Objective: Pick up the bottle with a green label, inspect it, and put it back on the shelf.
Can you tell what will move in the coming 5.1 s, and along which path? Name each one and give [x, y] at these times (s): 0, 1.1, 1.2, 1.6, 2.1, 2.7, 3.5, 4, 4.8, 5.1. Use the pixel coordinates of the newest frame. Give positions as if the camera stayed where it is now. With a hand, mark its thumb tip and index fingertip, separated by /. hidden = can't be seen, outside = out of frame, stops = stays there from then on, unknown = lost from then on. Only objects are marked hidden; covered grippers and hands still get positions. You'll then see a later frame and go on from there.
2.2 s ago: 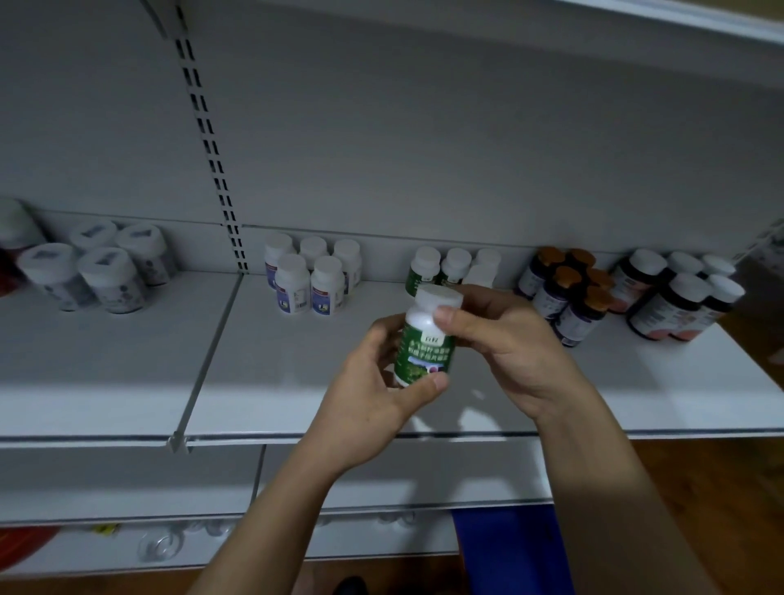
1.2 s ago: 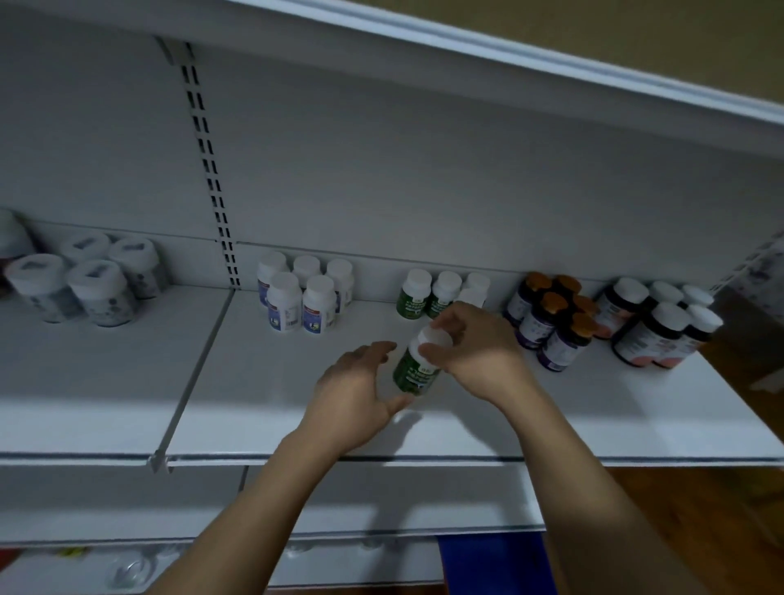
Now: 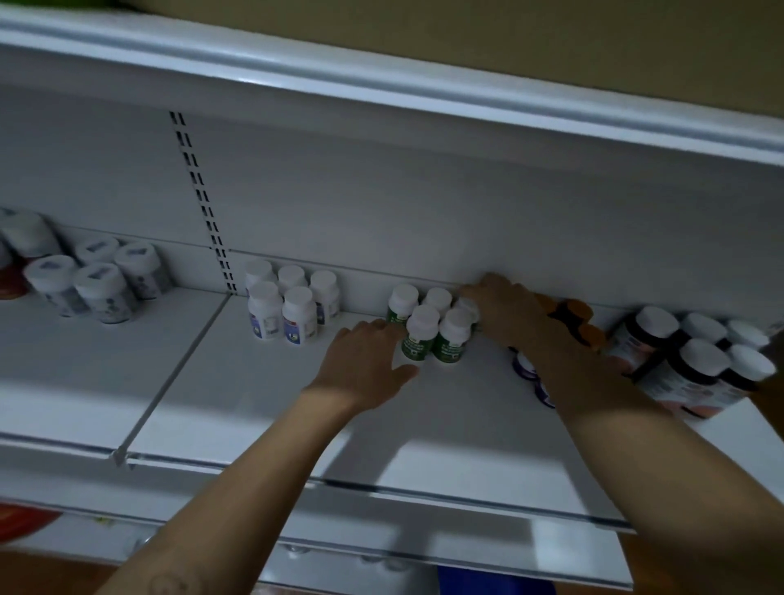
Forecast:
white bottle with green label: [467, 312] [615, 433] [647, 448] [756, 515] outside outside [775, 547] [740, 511] [721, 497] [699, 465]
left hand: [419, 359]/[407, 322] [577, 449]/[561, 380] [607, 472]/[583, 385] [705, 548]/[642, 432] outside/[698, 470] [762, 586]/[701, 473] [702, 566]/[661, 457] [688, 532]/[653, 436] [655, 507]/[628, 432] [664, 485]/[626, 411]
right hand: [470, 318]/[460, 293] [584, 413]/[580, 369] [615, 414]/[604, 367] [694, 432]/[666, 404] [720, 446]/[699, 423] [746, 464]/[699, 428] [696, 447]/[650, 404] [655, 423]/[646, 394] [660, 415]/[638, 380] [645, 390]/[637, 363]

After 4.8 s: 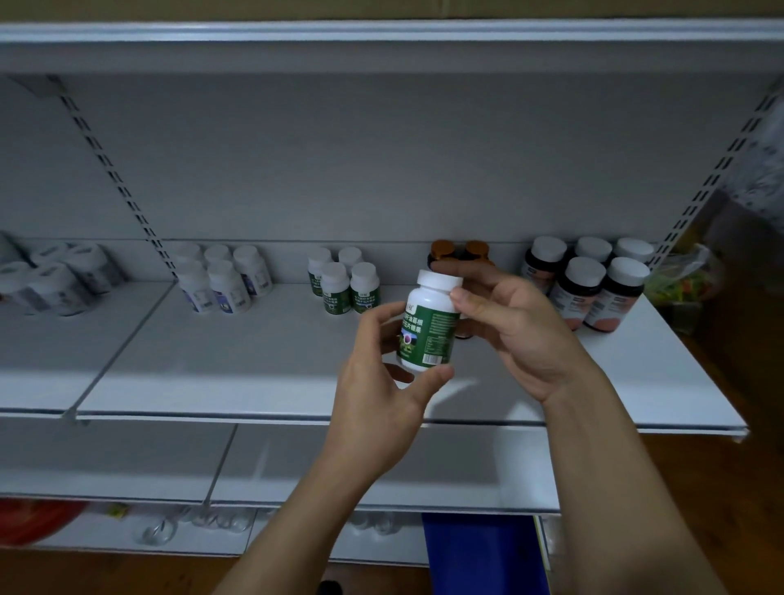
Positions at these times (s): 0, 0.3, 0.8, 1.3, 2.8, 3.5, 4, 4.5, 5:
white bottle with green label: [429, 323] [429, 309] [434, 303] [426, 295] [348, 302] [392, 255] [373, 259] hidden hidden
left hand: [451, 368]/[417, 307] [460, 350]/[425, 295] [455, 337]/[417, 282] [449, 325]/[399, 285] [359, 335]/[344, 287] [303, 303]/[303, 276] [312, 304]/[311, 284] [310, 295]/[307, 277] [294, 287]/[289, 265]
right hand: [448, 292]/[432, 268] [445, 277]/[439, 257] [453, 270]/[443, 250] [450, 254]/[435, 255] [342, 283]/[354, 263] [387, 242]/[399, 235] [376, 259]/[383, 257] [351, 240]/[360, 242] [342, 253]/[352, 241]

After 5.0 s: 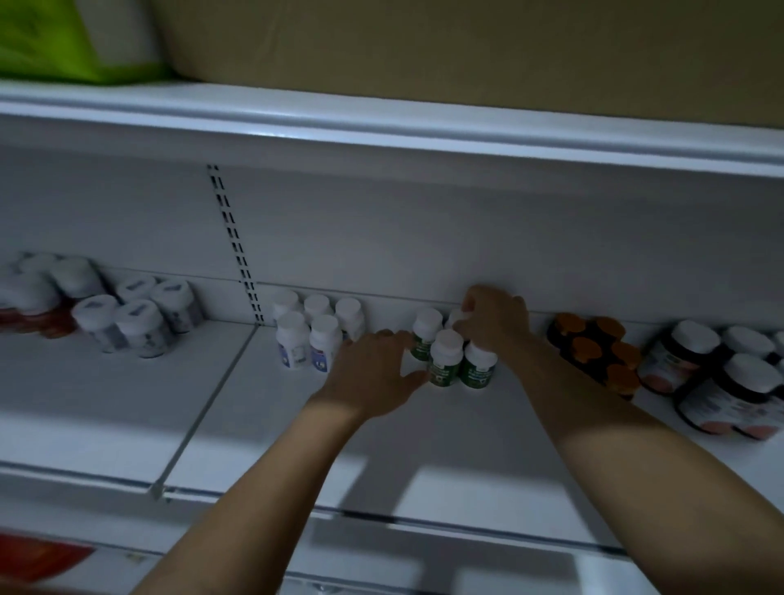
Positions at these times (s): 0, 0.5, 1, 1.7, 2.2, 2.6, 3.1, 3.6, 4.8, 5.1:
white bottle with green label: [457, 323] [485, 318] [486, 404] [477, 408] [491, 411] [458, 405] [432, 398] [412, 378] [389, 356] [409, 360]
left hand: [428, 365]/[414, 335] [464, 360]/[449, 320] [506, 480]/[494, 362] [506, 482]/[489, 371] [498, 460]/[484, 355] [482, 469]/[458, 383] [459, 445]/[443, 389] [456, 428]/[429, 365] [410, 393]/[406, 334] [417, 389]/[415, 331]
right hand: [458, 319]/[469, 306] [499, 280]/[512, 270] [534, 369]/[519, 345] [497, 360]/[511, 329] [528, 370]/[513, 333] [488, 367]/[483, 335] [444, 351]/[449, 336] [417, 348]/[431, 307] [393, 342]/[405, 299] [420, 353]/[430, 328]

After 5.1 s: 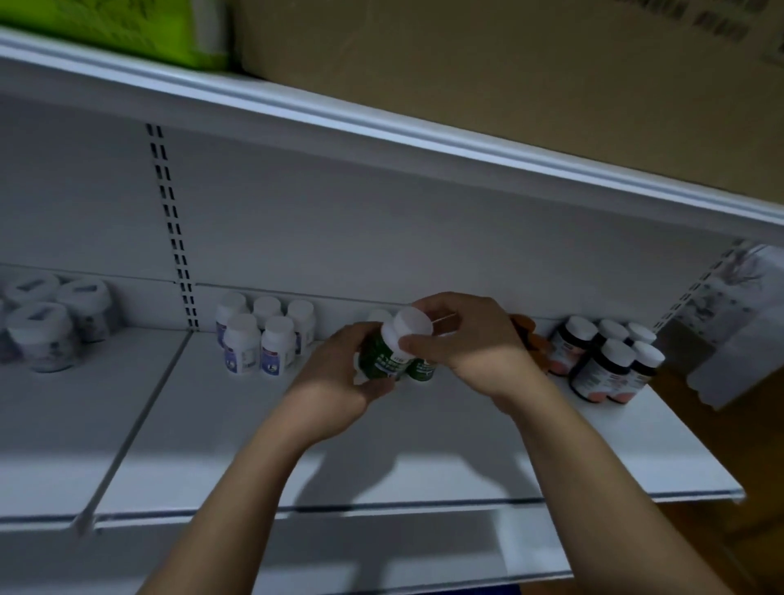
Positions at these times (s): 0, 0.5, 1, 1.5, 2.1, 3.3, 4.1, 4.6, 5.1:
white bottle with green label: [391, 347] [423, 293] [410, 316] hidden hidden [414, 323] stops
white bottle with green label: [376, 333] [376, 333] [376, 333] [376, 333] [363, 324] [532, 446] [479, 417] [480, 404] [537, 405]
left hand: [391, 376]/[386, 324] [375, 367]/[361, 332] [382, 370]/[367, 341] [367, 366]/[353, 331] [351, 360]/[333, 321] [557, 487]/[532, 411] [506, 458]/[476, 370] [496, 438]/[471, 383] [545, 456]/[523, 386]
right hand: [400, 341]/[407, 318] [422, 281]/[426, 263] [412, 314]/[419, 302] [389, 306]/[404, 308] [367, 312]/[381, 304] [563, 416]/[540, 387] [494, 374]/[490, 352] [495, 371]/[473, 333] [546, 367]/[519, 335]

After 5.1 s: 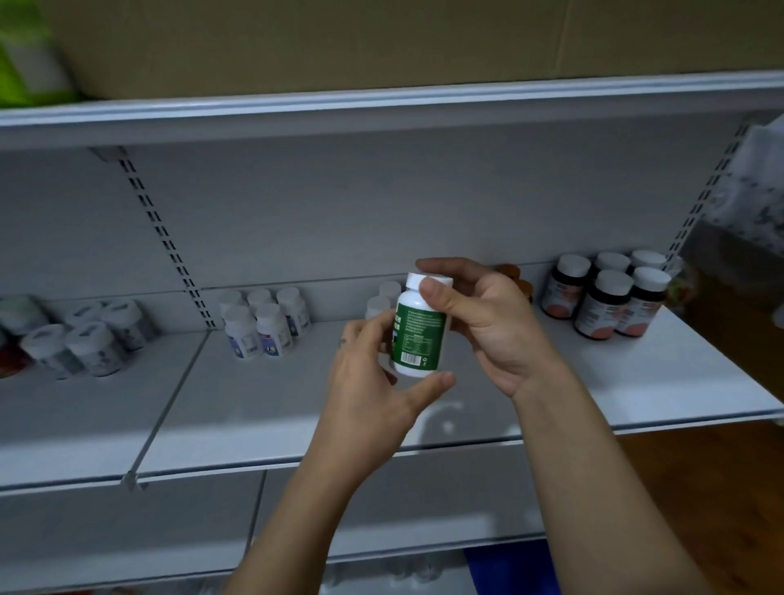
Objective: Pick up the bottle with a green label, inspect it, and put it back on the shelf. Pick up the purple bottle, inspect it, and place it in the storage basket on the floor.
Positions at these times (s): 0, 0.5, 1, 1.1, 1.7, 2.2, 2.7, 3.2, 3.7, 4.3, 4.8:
white bottle with green label: [420, 325] [440, 313] [434, 318] [431, 313] [429, 310] [398, 332] [341, 305] [358, 307] [363, 302] stops
purple bottle with orange cap: [508, 315] [508, 315] [508, 315] [508, 315] [508, 315] [508, 315] [508, 315] [508, 315] [508, 315] [511, 325] [510, 333]
left hand: [453, 375]/[417, 313] [441, 343]/[433, 303] [463, 352]/[439, 318] [460, 345]/[436, 307] [449, 343]/[431, 302] [411, 366]/[391, 329] [351, 354]/[321, 324] [330, 339]/[322, 320] [375, 343]/[365, 319] [480, 350]/[467, 315] [485, 361]/[466, 325]
right hand: [418, 288]/[415, 269] [471, 287]/[447, 243] [431, 287]/[433, 268] [442, 281]/[434, 264] [424, 317]/[432, 262] [396, 305]/[402, 291] [337, 296]/[337, 279] [358, 293]/[358, 287] [403, 301]/[413, 300] [512, 302]/[527, 301] [512, 308]/[528, 303]

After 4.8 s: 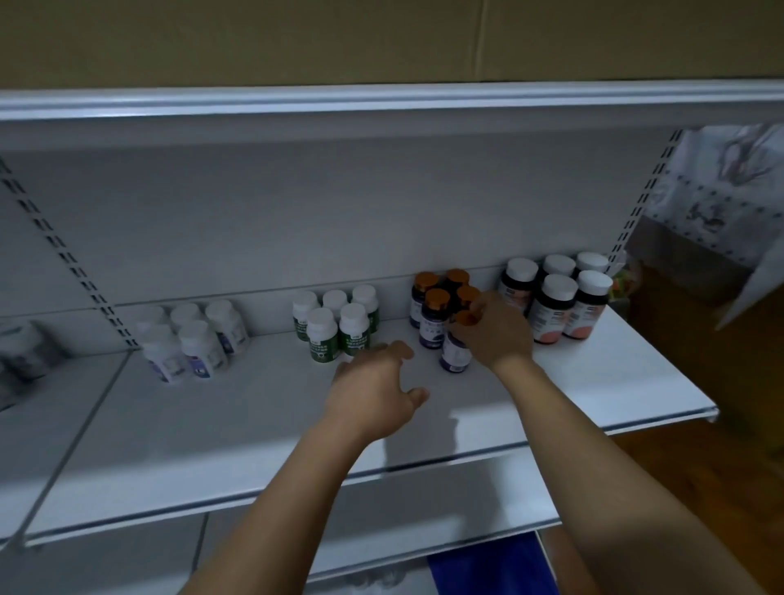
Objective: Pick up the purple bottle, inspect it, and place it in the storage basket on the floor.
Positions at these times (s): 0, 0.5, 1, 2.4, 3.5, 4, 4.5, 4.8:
purple bottle with orange cap: [458, 343] [422, 365] [385, 374] [425, 395] [450, 379] [462, 387] [448, 405] [440, 404]
left hand: [428, 382]/[409, 341] [434, 402]/[418, 348] [433, 444]/[394, 350] [470, 480]/[419, 357] [476, 428]/[453, 356] [452, 374]/[458, 354] [457, 381]/[450, 368] [436, 390]/[442, 361]
right hand: [459, 318]/[475, 312] [438, 326]/[444, 311] [413, 327]/[413, 298] [447, 335]/[438, 316] [459, 329]/[451, 310] [464, 331]/[458, 320] [452, 353]/[449, 332] [450, 351]/[443, 333]

